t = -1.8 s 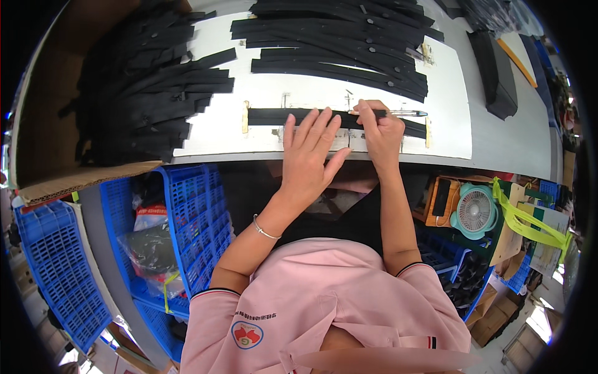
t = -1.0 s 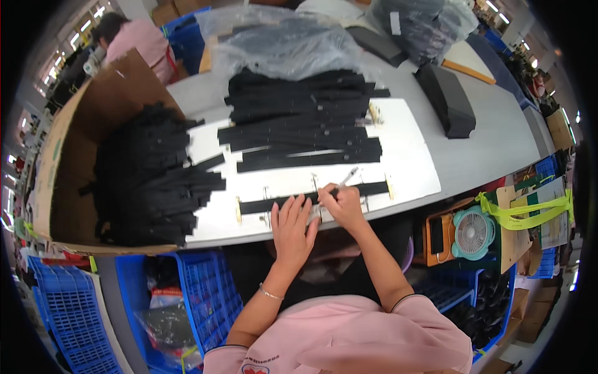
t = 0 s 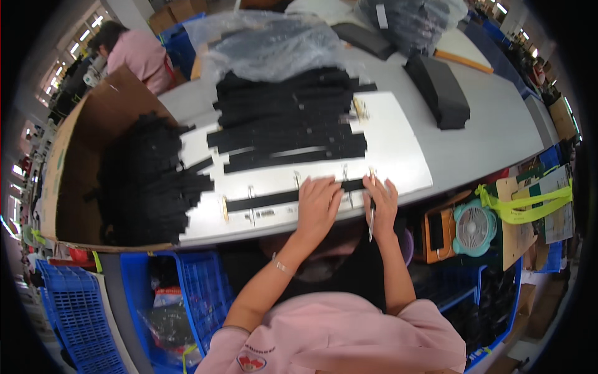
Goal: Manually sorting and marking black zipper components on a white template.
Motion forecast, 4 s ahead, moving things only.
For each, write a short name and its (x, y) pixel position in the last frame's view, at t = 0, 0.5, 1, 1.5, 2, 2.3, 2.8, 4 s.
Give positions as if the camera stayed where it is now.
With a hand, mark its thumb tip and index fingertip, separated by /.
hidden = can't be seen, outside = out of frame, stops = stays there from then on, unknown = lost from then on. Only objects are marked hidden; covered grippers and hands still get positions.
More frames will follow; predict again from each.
clear pen with black grip: (372, 215) (382, 193) (373, 176) (375, 177) (385, 175) (395, 175) (393, 172) (350, 225)
black zipper strip: (299, 195) (303, 195) (300, 195) (301, 194) (303, 192) (305, 179) (295, 158) (295, 158)
left hand: (338, 195)/(336, 186) (342, 192)/(341, 187) (342, 192)/(341, 188) (343, 192)/(343, 187) (346, 194)/(345, 180) (338, 185)/(337, 169) (237, 177)/(235, 160) (329, 199)/(319, 179)
right hand: (366, 194)/(366, 178) (364, 181)/(363, 173) (352, 175)/(352, 178) (353, 178)/(353, 184) (365, 175)/(363, 184) (377, 169)/(372, 176) (375, 163)/(366, 160) (342, 203)/(339, 189)

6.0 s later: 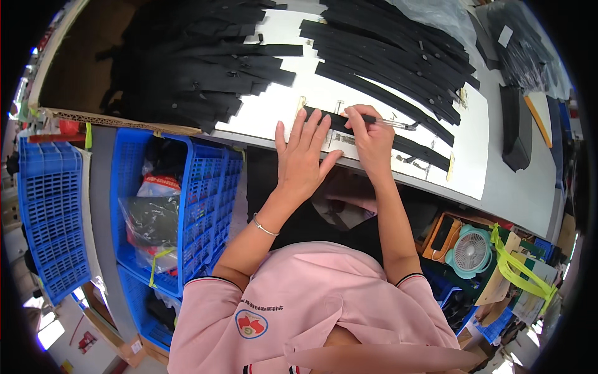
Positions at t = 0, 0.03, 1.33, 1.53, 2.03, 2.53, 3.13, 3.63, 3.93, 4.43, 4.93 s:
clear pen with black grip: (381, 122) (380, 121) (429, 141) (425, 141) (419, 140) (414, 139) (458, 160) (451, 157) (453, 163) (449, 158) (462, 169)
black zipper strip: (378, 136) (378, 135) (376, 135) (378, 135) (376, 136) (377, 137) (379, 137) (376, 138) (377, 138) (374, 136) (389, 99)
left hand: (336, 153)/(325, 119) (336, 153)/(325, 119) (333, 152)/(324, 119) (333, 152)/(322, 118) (376, 166)/(374, 138) (373, 166)/(374, 138) (370, 163)/(373, 137) (418, 157)/(420, 150) (417, 157)/(420, 151) (415, 159)/(423, 149) (419, 135)/(422, 116)
right hand: (351, 110)/(348, 112) (349, 111)/(348, 113) (403, 126)/(396, 128) (404, 128)/(397, 132) (398, 128)/(393, 131) (393, 134)/(389, 139) (442, 146)/(434, 150) (437, 144)/(429, 148) (440, 147)/(432, 153) (434, 151)/(428, 156) (450, 153)/(442, 154)

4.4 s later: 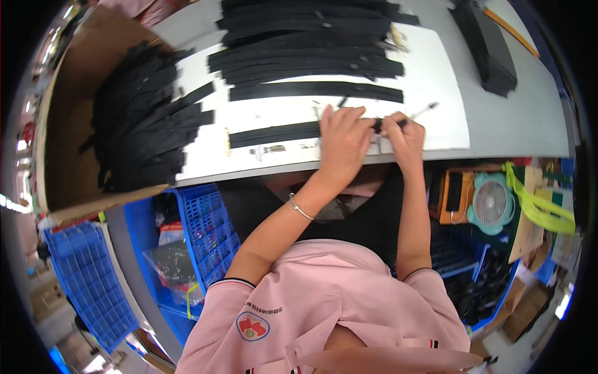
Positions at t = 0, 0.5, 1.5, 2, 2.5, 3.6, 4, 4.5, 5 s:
clear pen with black grip: (409, 118) (431, 124) (407, 131) (411, 174) (417, 167) (301, 122) (298, 125) (364, 116) (360, 119)
black zipper strip: (319, 129) (322, 85) stops
black zipper strip: hidden hidden (278, 139) (319, 128) stops
left hand: (369, 135)/(372, 122) (363, 109)/(360, 87) (337, 132)/(339, 120) (309, 145)/(308, 128) (278, 163)/(258, 138) (284, 163)/(262, 138) unknown
right hand: (388, 118)/(385, 126) (409, 112)/(401, 116) (392, 119)/(393, 106) (404, 145)/(407, 129) (410, 141)/(409, 127) (271, 127)/(276, 130) (269, 135)/(275, 138) (333, 114)/(333, 119) (330, 116)/(331, 121)

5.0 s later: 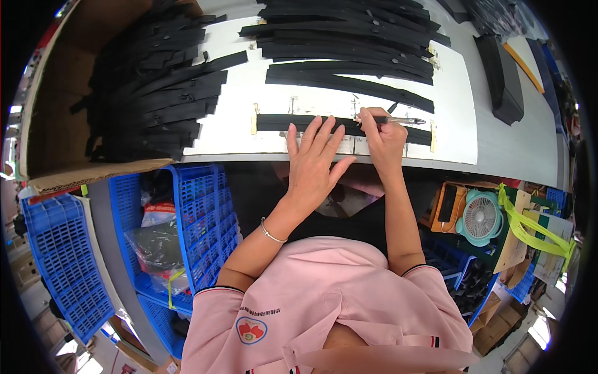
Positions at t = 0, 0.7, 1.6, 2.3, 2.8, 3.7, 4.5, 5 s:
clear pen with black grip: (391, 120) (384, 119) (435, 130) (431, 130) (448, 136) (447, 134) (405, 166) (399, 170)
black zipper strip: (344, 125) (348, 126) (350, 127) (347, 125) (349, 87) (351, 76) stops
black zipper strip: (192, 72) (192, 72) (192, 72) (192, 72) (192, 72) (176, 78) (320, 120) (338, 123)
left hand: (349, 160)/(341, 128) (340, 157)/(340, 130) (395, 137)/(397, 128) (393, 135)/(395, 128) (397, 106)/(390, 70) (205, 74)/(205, 64) (357, 122)/(357, 113) (361, 129)/(365, 113)
right hand: (363, 111)/(361, 116) (359, 122)/(360, 130) (414, 118)/(408, 122) (409, 124)/(404, 131) (428, 124)/(420, 130) (427, 119)/(419, 118) (397, 137)/(403, 122) (397, 146)/(410, 128)

